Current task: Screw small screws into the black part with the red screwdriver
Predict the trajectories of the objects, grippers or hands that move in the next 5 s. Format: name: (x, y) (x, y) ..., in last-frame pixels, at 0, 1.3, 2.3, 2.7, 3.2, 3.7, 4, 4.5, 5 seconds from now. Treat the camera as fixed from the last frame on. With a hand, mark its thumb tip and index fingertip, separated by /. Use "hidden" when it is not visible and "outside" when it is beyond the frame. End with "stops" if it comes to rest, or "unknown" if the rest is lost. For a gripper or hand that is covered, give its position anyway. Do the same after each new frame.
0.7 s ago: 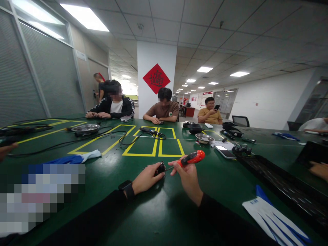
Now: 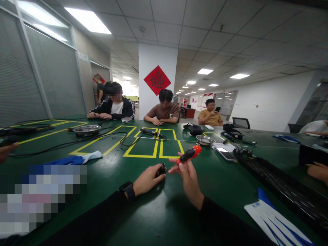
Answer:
red and black screwdriver: (187, 155) (189, 162) (188, 163) (189, 162) (187, 156) (188, 156) (188, 160) (187, 158) (186, 158)
right hand: (181, 163)/(180, 156) (176, 165)/(179, 162) (176, 168)/(177, 163) (178, 166)/(178, 162) (180, 164)/(180, 156) (181, 164)/(182, 154) (178, 165)/(181, 161) (179, 164)/(181, 158) (181, 164)/(181, 155)

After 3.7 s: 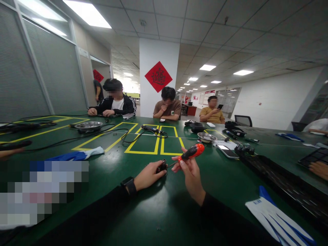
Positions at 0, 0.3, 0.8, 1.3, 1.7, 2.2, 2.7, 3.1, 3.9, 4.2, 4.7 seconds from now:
red and black screwdriver: (189, 153) (189, 157) (188, 155) (187, 154) (188, 154) (189, 155) (189, 153) (190, 157) (191, 158) (200, 153) (196, 153)
left hand: (167, 172)/(167, 169) (166, 172)/(167, 169) (167, 171)/(166, 170) (167, 171)/(166, 169) (166, 172)/(166, 170) (166, 171)/(166, 170) (166, 171)/(166, 169) (166, 172)/(167, 169) (167, 172)/(169, 165) (166, 174)/(166, 158) (165, 167)/(164, 165)
right hand: (182, 160)/(183, 151) (179, 161)/(182, 157) (180, 161)/(182, 155) (182, 161)/(182, 152) (179, 161)/(183, 157) (179, 161)/(182, 157) (182, 160)/(182, 153) (182, 161)/(184, 154) (183, 163)/(183, 155) (192, 157)/(193, 150) (188, 158)/(189, 151)

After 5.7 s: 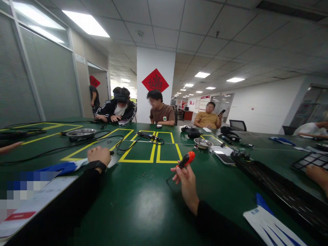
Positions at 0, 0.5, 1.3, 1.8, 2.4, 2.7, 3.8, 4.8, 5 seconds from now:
red and black screwdriver: (183, 162) (184, 163) (183, 164) (189, 161) (188, 162) (184, 166) (172, 170) (177, 182) (177, 188)
small black part: (111, 153) (116, 152) (122, 144) (132, 145) (169, 178) (170, 183) (167, 189) stops
left hand: (111, 155)/(106, 154) (114, 150)/(112, 152) (121, 147)/(120, 150) (132, 150)/(130, 147) (172, 182)/(173, 179) (173, 188)/(174, 182) (146, 169)/(144, 170) (143, 160)/(143, 165) (148, 161)/(148, 165)
right hand: (179, 168)/(179, 164) (178, 168)/(178, 164) (176, 170)/(176, 165) (181, 167)/(180, 163) (181, 165)/(181, 161) (178, 166)/(178, 163) (173, 170)/(172, 167) (182, 185)/(171, 183) (181, 181)/(171, 185)

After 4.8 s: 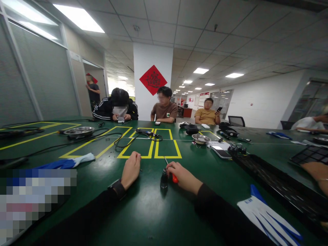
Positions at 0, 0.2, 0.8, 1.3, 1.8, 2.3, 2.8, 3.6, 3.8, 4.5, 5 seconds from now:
red and black screwdriver: (173, 175) (173, 180) (169, 184) stops
small black part: (164, 180) (164, 180) (164, 180) (164, 180) (164, 179) (159, 176) stops
small screw: hidden hidden (160, 172) (163, 172) (169, 168) (165, 174) (162, 177) (162, 176) (162, 176) (163, 176) hidden
left hand: (140, 155)/(140, 161) (145, 156)/(146, 160) (157, 169)/(159, 174) (160, 174)/(161, 180) (164, 180)/(163, 165) (164, 182)/(160, 176) (164, 182)/(159, 178) (165, 182)/(158, 178) (165, 182)/(159, 178) (166, 182)/(161, 178) (165, 181)/(163, 173)
right hand: (179, 179)/(168, 177) (178, 175)/(169, 179) (165, 173)/(165, 173) (166, 176)/(164, 176) (173, 168)/(171, 168) (167, 176)/(167, 177) (164, 181)/(164, 181) (164, 180)/(165, 181) (164, 181)/(165, 181) (164, 180)/(165, 180) (175, 168)/(167, 166)

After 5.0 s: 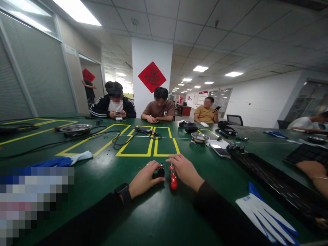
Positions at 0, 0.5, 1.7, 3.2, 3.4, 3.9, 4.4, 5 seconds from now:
red and black screwdriver: (173, 178) (169, 181) (194, 160) (175, 154) (175, 154) (176, 153) (178, 155) (175, 156)
right hand: (174, 167)/(167, 164) (170, 174)/(165, 173) (185, 163)/(182, 155) (172, 162)/(176, 155) (174, 161)/(176, 154) (172, 161)/(176, 157) (173, 163)/(176, 159) (173, 164)/(175, 156)

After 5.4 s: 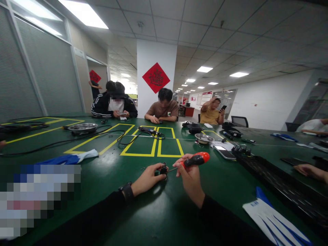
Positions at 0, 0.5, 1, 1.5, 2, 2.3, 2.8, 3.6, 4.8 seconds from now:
red and black screwdriver: (193, 161) (189, 155) (187, 152) (189, 153) (188, 153) (194, 158) (195, 170) (197, 164) (173, 163)
left hand: (166, 176)/(169, 171) (166, 176)/(168, 172) (166, 176)/(169, 171) (166, 176)/(168, 172) (166, 176)/(168, 171) (165, 176)/(168, 171) (166, 176)/(168, 172) (165, 175)/(168, 164) (146, 165)/(147, 156)
right hand: (179, 163)/(181, 161) (179, 162)/(184, 152) (182, 161)/(181, 155) (182, 161)/(182, 156) (182, 162)/(181, 157) (184, 162)/(184, 157) (179, 165)/(182, 169) (186, 159)/(189, 161) (174, 163)/(174, 161)

